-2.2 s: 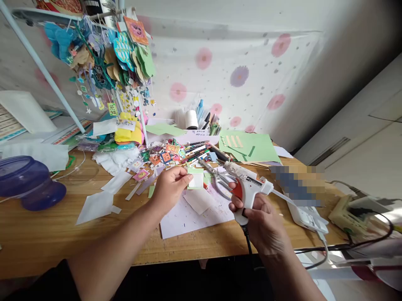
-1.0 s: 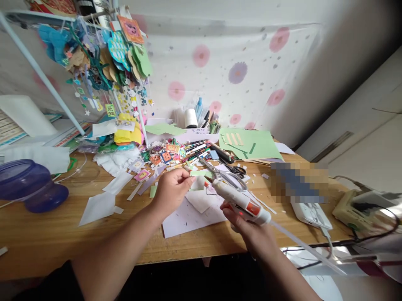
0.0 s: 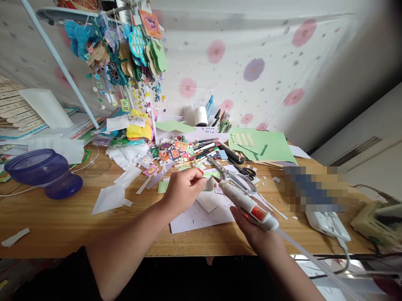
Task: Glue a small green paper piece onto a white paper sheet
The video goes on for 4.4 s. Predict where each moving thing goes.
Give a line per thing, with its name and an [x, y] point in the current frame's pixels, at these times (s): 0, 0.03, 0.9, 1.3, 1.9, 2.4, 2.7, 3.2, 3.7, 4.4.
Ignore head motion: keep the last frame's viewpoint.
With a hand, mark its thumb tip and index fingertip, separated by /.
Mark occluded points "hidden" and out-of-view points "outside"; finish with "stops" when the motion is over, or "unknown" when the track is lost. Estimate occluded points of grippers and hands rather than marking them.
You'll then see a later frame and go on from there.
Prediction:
white hot glue gun: [249, 207] [249, 205] [248, 207] [249, 208] [245, 208] [246, 208] [244, 208] [244, 209] [244, 209] [240, 208]

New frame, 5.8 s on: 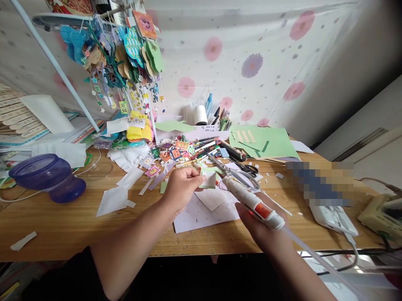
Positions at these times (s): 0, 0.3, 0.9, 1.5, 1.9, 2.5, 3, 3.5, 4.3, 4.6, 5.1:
white hot glue gun: [252, 203] [250, 205] [251, 203] [248, 207] [246, 207] [246, 208] [247, 211] [249, 211] [231, 211] [237, 210] [235, 210]
small green paper piece: [208, 179] [207, 179] [207, 179] [205, 177] [204, 176] [203, 175] [201, 174] stops
left hand: [209, 176]/[201, 182] [208, 175]/[200, 181] [207, 175]/[200, 181] [207, 173]/[197, 179] [205, 173]/[197, 179] [204, 172]/[196, 177] [203, 171]/[195, 176] stops
right hand: [240, 202]/[244, 210] [237, 203]/[237, 208] [236, 202]/[243, 211] [237, 205]/[245, 218] [235, 205]/[243, 218] [234, 207]/[244, 221] [237, 210]/[244, 223] [238, 210]/[249, 223] [225, 212]/[237, 223] [230, 211]/[241, 223] [229, 211]/[240, 223]

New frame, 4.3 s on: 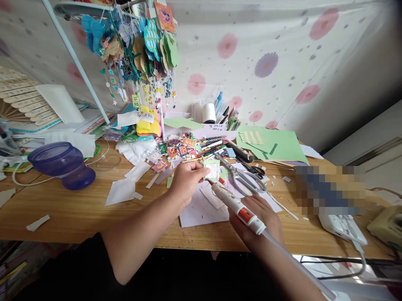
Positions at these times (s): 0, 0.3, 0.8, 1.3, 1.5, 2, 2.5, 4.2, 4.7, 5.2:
white hot glue gun: [239, 209] [245, 209] [243, 209] [245, 209] [245, 210] [236, 209] [247, 209] [314, 195] [304, 191] [303, 190]
right hand: [233, 210]/[244, 222] [237, 209]/[249, 222] [236, 209]/[248, 222] [238, 209]/[248, 222] [236, 210]/[247, 222] [230, 209]/[242, 221] [237, 209]/[247, 220] [296, 192]/[294, 197] [307, 200]/[314, 203] [236, 187]/[233, 185]

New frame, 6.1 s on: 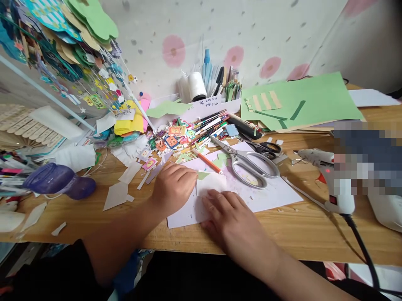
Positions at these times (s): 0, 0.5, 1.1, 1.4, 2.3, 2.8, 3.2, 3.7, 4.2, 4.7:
small green paper piece: [202, 176] [177, 168] [160, 172] [88, 174] [126, 173] [174, 178] [138, 170] [180, 178] [197, 187] [196, 192]
small white paper sheet: [211, 186] [209, 185] [209, 186] [207, 185] [202, 194] [202, 194] [202, 194] [198, 192] [198, 198] [199, 200]
left hand: [192, 178]/[199, 181] [175, 169]/[173, 174] [155, 174]/[149, 183] [87, 179]/[78, 184] [124, 176]/[119, 185] [170, 182]/[161, 195] [141, 171]/[137, 177] [175, 182]/[173, 188] [189, 186]/[195, 190] [192, 193]/[198, 196]
right hand: [206, 219]/[202, 202] [211, 216]/[202, 203] [214, 187]/[217, 181] [214, 181]/[214, 183] [225, 196]/[225, 191] [175, 209]/[176, 210] unknown

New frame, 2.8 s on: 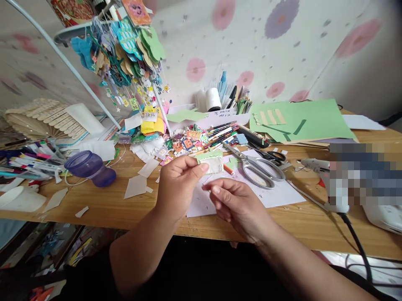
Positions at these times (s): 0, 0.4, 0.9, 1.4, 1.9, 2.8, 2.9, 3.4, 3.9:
small green paper piece: [211, 162] [168, 160] [202, 171] [215, 181] [214, 185] [215, 189] [215, 189] [214, 191] [212, 192]
left hand: [208, 164]/[199, 175] [171, 161]/[165, 167] [198, 174]/[196, 179] [208, 180]/[213, 184] [210, 186]/[216, 189] [212, 191]/[213, 192] [212, 191]/[213, 192] [212, 190]/[209, 193] [207, 189]/[209, 194]

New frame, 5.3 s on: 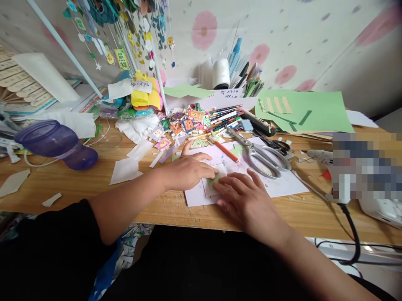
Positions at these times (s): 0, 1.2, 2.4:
small green paper piece: [215, 181] [214, 179] [234, 175]
small white paper sheet: [214, 186] [218, 181] [238, 178]
left hand: [202, 173]/[213, 182] [215, 178]/[204, 169] unknown
right hand: [220, 196]/[214, 186] [236, 185]/[233, 182] [265, 184]/[251, 179]

